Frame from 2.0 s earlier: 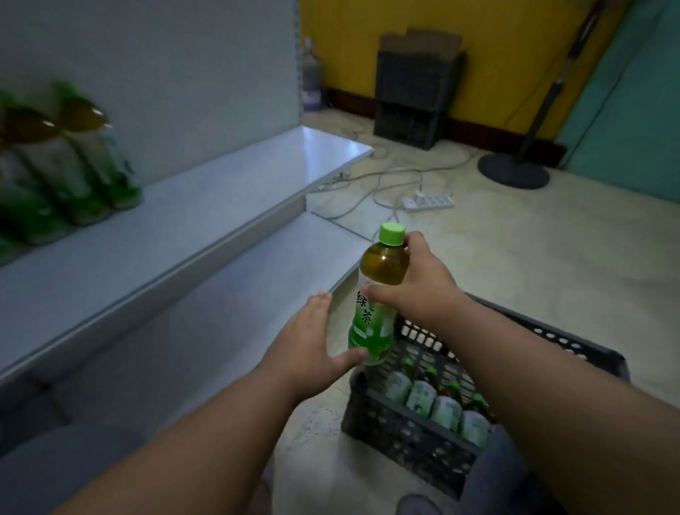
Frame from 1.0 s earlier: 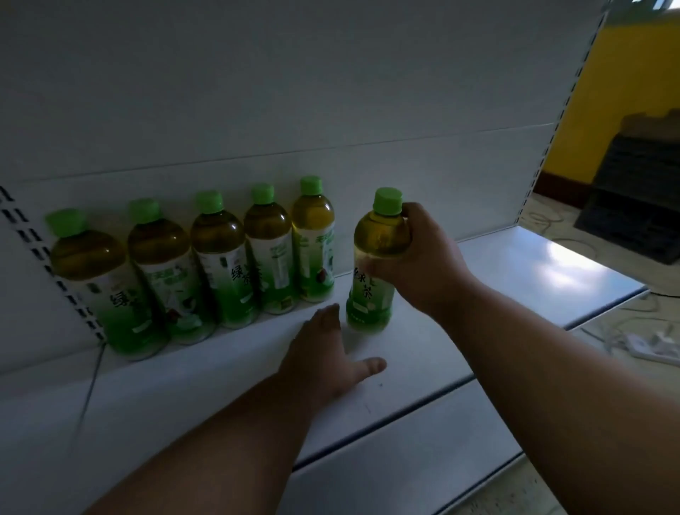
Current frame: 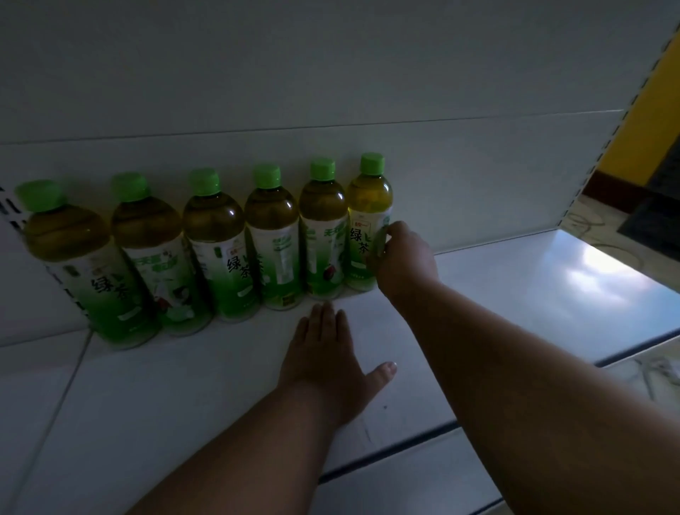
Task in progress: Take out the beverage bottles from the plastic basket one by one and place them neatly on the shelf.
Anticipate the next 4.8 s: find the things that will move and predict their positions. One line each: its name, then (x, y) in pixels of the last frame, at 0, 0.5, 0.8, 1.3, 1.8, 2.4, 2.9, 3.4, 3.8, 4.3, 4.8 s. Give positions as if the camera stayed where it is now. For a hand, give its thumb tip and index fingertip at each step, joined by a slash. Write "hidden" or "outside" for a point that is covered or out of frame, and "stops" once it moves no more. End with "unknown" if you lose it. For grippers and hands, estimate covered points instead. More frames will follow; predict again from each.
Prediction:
green tea bottle: outside outside outside outside outside outside hidden hidden outside (105, 325) (105, 297)
left hand: (390, 357)/(338, 300) outside/(517, 454) unknown
right hand: (368, 257)/(387, 234) outside/(581, 439) unknown

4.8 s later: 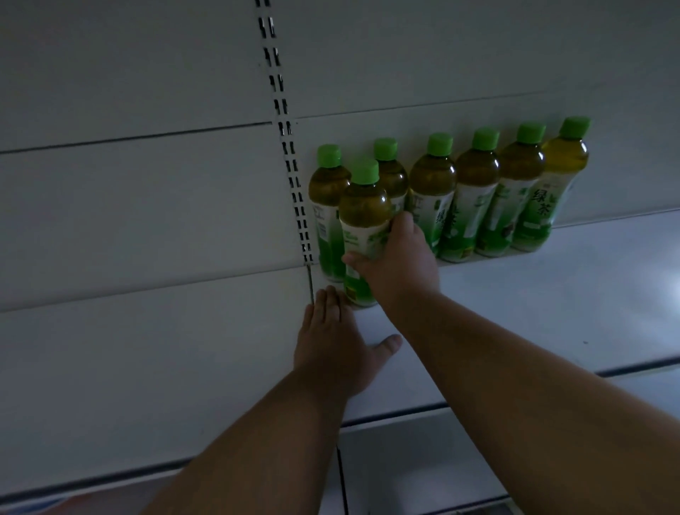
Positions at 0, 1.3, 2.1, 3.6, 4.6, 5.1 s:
green tea bottle: outside outside outside (496, 275) (414, 229) (414, 232)
left hand: (397, 334)/(335, 282) outside outside (479, 377)/(400, 302) (448, 355)/(384, 304) (617, 507)/(553, 385)
right hand: (345, 259)/(388, 223) outside outside (459, 268)/(496, 202) (410, 273)/(431, 250) (636, 495)/(653, 388)

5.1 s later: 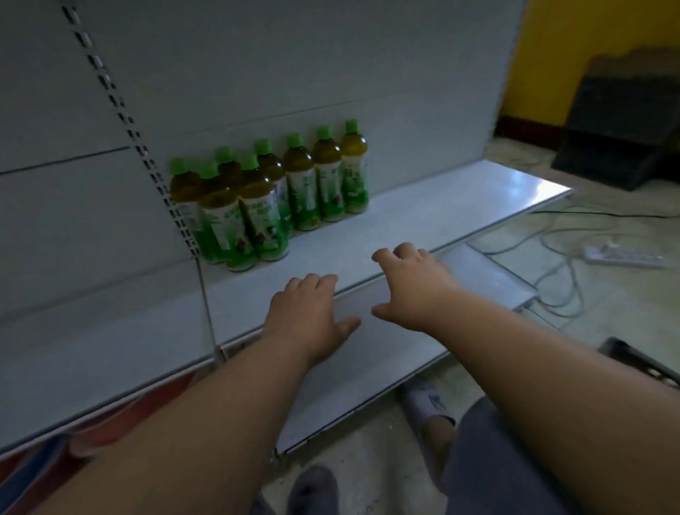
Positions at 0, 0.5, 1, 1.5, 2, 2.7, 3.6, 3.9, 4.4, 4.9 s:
green tea bottle: outside outside outside outside (642, 450) (386, 254) (314, 217) (304, 207) (295, 200) (293, 202)
left hand: (362, 314)/(336, 270) (594, 451)/(553, 380) (655, 486)/(609, 405) (639, 480)/(590, 408) (643, 469)/(601, 388) (404, 318)/(345, 264) (328, 274)/(282, 254) (328, 275)/(284, 255) (328, 276)/(284, 255) (427, 307)/(407, 266)
right hand: (370, 306)/(377, 255) (605, 428)/(625, 382) (661, 475)/outside (598, 499)/(642, 500) (632, 439)/(657, 412) (362, 262)/(377, 184) (298, 226)/(317, 202) (298, 222)/(312, 196) (289, 214)/(306, 188) (446, 310)/(461, 258)

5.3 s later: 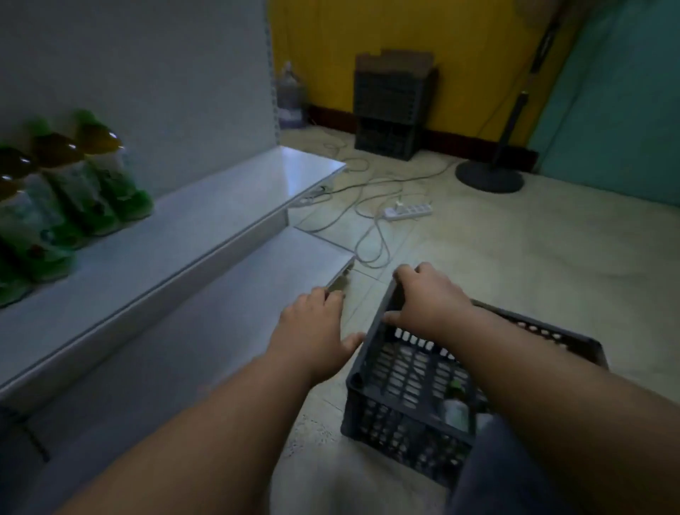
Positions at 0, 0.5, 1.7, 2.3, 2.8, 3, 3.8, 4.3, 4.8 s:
green tea bottle: (456, 407) (456, 407) (412, 290) (114, 253) (59, 197) (71, 204) (60, 194) stops
left hand: (367, 327)/(343, 289) (438, 369)/(407, 326) (395, 332)/(357, 289) (166, 292)/(146, 275) (130, 258)/(94, 255) (140, 270)/(70, 266) (139, 271)/(70, 263) (158, 289)/(115, 267) (382, 328)/(357, 283)
right hand: (380, 314)/(393, 276) (441, 368)/(466, 359) (389, 277)/(412, 254) (77, 253)/(96, 202) (27, 199)/(35, 157) (40, 211)/(46, 163) (49, 214)/(75, 184) (166, 266)/(161, 220) (389, 314)/(397, 273)

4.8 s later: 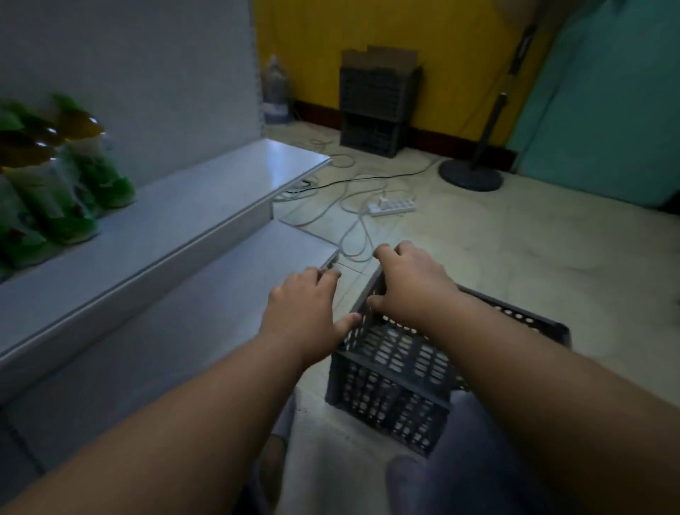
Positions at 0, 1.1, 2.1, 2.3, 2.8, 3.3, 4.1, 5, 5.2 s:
green tea bottle: hidden (454, 402) (230, 243) (153, 228) (97, 165) (104, 174) (87, 168) stops
left hand: (360, 309)/(338, 267) (445, 377)/(421, 341) (268, 295)/(241, 254) (191, 276)/(152, 241) (150, 220)/(105, 221) (152, 238)/(99, 231) (148, 236)/(93, 224) (468, 353)/(446, 308) (476, 374)/(451, 334)
right hand: (368, 296)/(375, 258) (442, 395)/(467, 386) (207, 247)/(244, 187) (126, 230)/(153, 174) (78, 170)/(88, 129) (114, 208)/(131, 197) (134, 207)/(130, 175) (476, 349)/(499, 319) (485, 376)/(507, 359)

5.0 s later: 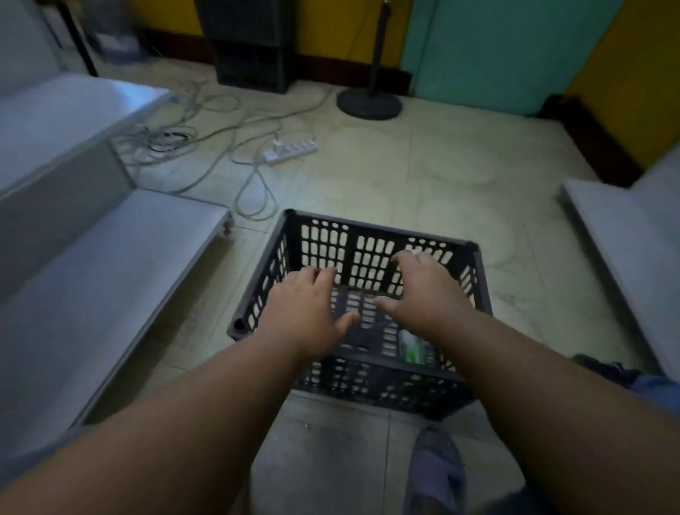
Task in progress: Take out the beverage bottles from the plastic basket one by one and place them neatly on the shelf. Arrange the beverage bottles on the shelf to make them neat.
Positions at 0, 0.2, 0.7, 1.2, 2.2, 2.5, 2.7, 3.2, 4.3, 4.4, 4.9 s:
green tea bottle: (412, 346) (412, 346) (410, 353) (390, 305) outside outside outside outside outside stops
left hand: (362, 307)/(333, 258) (382, 322)/(353, 283) (377, 319)/(343, 280) (370, 311)/(336, 268) outside outside outside outside unknown
right hand: (372, 299)/(394, 258) (395, 319)/(415, 294) (388, 332)/(414, 315) (376, 294)/(393, 271) outside outside outside outside unknown

